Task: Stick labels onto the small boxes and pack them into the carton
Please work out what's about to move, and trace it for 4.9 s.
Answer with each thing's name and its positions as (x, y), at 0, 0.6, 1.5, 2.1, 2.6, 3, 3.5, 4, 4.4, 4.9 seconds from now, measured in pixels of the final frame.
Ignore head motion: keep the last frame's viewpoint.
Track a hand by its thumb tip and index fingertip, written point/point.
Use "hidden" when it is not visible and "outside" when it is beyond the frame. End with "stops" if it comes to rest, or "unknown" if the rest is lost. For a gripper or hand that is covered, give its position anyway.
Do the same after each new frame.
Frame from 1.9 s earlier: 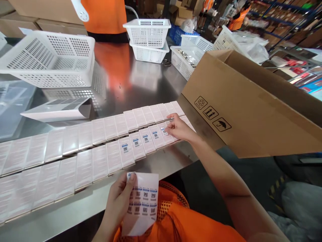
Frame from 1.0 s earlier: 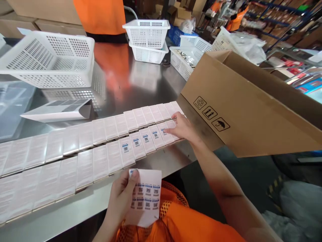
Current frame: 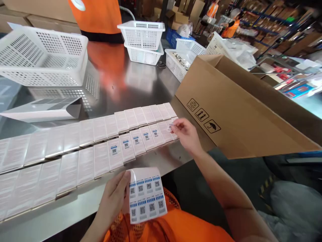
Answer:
partly used QR label sheet: (147, 196) (148, 196) (150, 196) (144, 176) (144, 175) (135, 182) (133, 190) (137, 190) (141, 188) (151, 173)
QR code sticker: (172, 128) (164, 129) stops
QR code sticker: hidden hidden hidden hidden (157, 164) (180, 123) (173, 128) stops
left hand: (134, 172)/(132, 184) (134, 172)/(131, 189) (137, 172)/(135, 187) (131, 162)/(133, 161) (142, 163)/(138, 168) (131, 173)/(127, 174) (130, 183)/(126, 185) (134, 181)/(129, 187) (138, 180)/(133, 187) (147, 166)/(144, 170)
right hand: (169, 130)/(171, 129) (165, 129)/(167, 119) (164, 131)/(167, 121) (151, 175)/(147, 159) (158, 162)/(158, 163) (181, 124)/(181, 121) (175, 129)/(176, 118) (176, 129)/(177, 118) (175, 129)/(177, 118) (159, 170)/(158, 166)

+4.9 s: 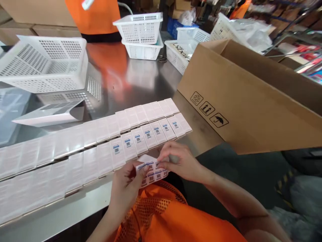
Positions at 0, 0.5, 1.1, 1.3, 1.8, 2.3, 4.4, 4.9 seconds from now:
partly used QR label sheet: (152, 171) (145, 182) (147, 184) (147, 185) (144, 187) (112, 210) hidden hidden
double row of small pink boxes: (91, 148) (91, 148) (91, 148) (91, 148) (91, 148) (91, 148) (88, 147) (99, 144)
QR code sticker: (158, 165) (186, 121) (185, 122) (184, 123) (182, 124) (177, 118) stops
QR code sticker: hidden hidden hidden hidden hidden (108, 199) (120, 148) (120, 148)
left hand: (147, 165)/(145, 169) (142, 176)/(138, 179) (142, 178)/(139, 181) (143, 179)/(140, 182) (139, 178)/(137, 183) (106, 193)/(108, 202) unknown
right hand: (159, 169)/(158, 165) (186, 121)/(186, 112) (184, 123)/(186, 112) (184, 123)/(186, 113) (183, 124)/(188, 112) (112, 198)/(106, 197) (178, 109)/(184, 104) (176, 107)/(176, 103)

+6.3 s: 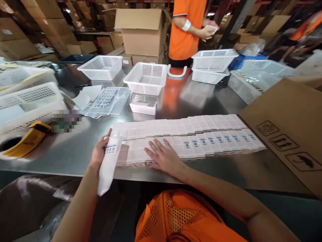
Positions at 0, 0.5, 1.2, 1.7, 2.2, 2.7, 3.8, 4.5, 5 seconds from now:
partly used QR label sheet: (110, 160) (124, 171) (156, 195) (161, 184) (159, 189) (160, 186) (165, 180) (157, 171) (152, 179)
QR code sticker: hidden hidden hidden (158, 178) (178, 144) (177, 145) stops
QR code sticker: hidden hidden hidden hidden hidden hidden hidden (168, 164) (167, 141)
QR code sticker: hidden hidden hidden hidden hidden hidden hidden (163, 169) (157, 173)
QR code sticker: hidden hidden hidden hidden hidden hidden hidden (156, 169) (150, 173)
QR code sticker: hidden hidden hidden hidden hidden hidden hidden (149, 170) (143, 173)
right hand: (149, 168)/(145, 149) (180, 163)/(180, 144) (180, 175)/(176, 154) (164, 181)/(162, 186) (180, 142)/(183, 133) (178, 144)/(182, 135) (176, 146)/(182, 138) (165, 167)/(165, 161) (169, 139)/(167, 133)

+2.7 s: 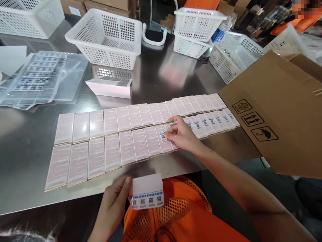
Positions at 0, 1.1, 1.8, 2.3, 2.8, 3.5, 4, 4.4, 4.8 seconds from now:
partly used QR label sheet: (147, 192) (152, 187) (142, 179) (136, 188) (133, 186) (132, 186) (130, 189) stops
QR code sticker: hidden hidden (156, 169) (153, 134) (151, 137) (147, 139) stops
QR code sticker: hidden hidden (149, 170) (142, 177) (139, 177) (140, 177) (142, 140) stops
QR code sticker: hidden hidden (140, 174) (132, 180) (130, 179) (134, 177) (128, 182) stops
QR code sticker: hidden hidden (130, 178) (122, 184) (121, 182) (124, 178) (117, 185) stops
left hand: (132, 177)/(131, 196) (134, 172)/(133, 192) (135, 180)/(131, 175) (128, 185)/(123, 189) (125, 183)/(123, 186) (127, 178)/(124, 184) (122, 184)/(118, 191) (121, 182)/(118, 188) (122, 183)/(118, 188)
right hand: (165, 134)/(168, 123) (162, 139)/(169, 127) (151, 173)/(151, 163) (154, 132)/(151, 123) (154, 135)/(154, 120) (136, 175)/(139, 176) (137, 133)/(142, 136) (137, 134)/(142, 138) (137, 136)/(139, 136)

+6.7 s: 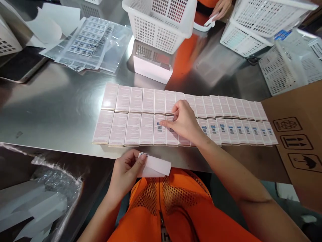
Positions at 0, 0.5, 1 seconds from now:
partly used QR label sheet: (154, 167) (146, 165) (151, 169)
QR code sticker: (143, 156) (146, 139) (149, 124)
left hand: (145, 154)/(142, 163) (142, 150)/(141, 162) (139, 158)/(139, 168)
right hand: (162, 123)/(172, 114) (151, 169)/(148, 175) (148, 118)/(152, 124)

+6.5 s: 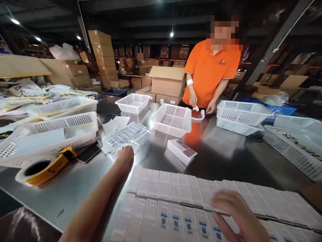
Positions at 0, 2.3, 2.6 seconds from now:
full QR label sheet: (126, 136) hidden outside
right hand: (204, 202)/(198, 194) (165, 226)/(158, 199) (155, 237)/(159, 213)

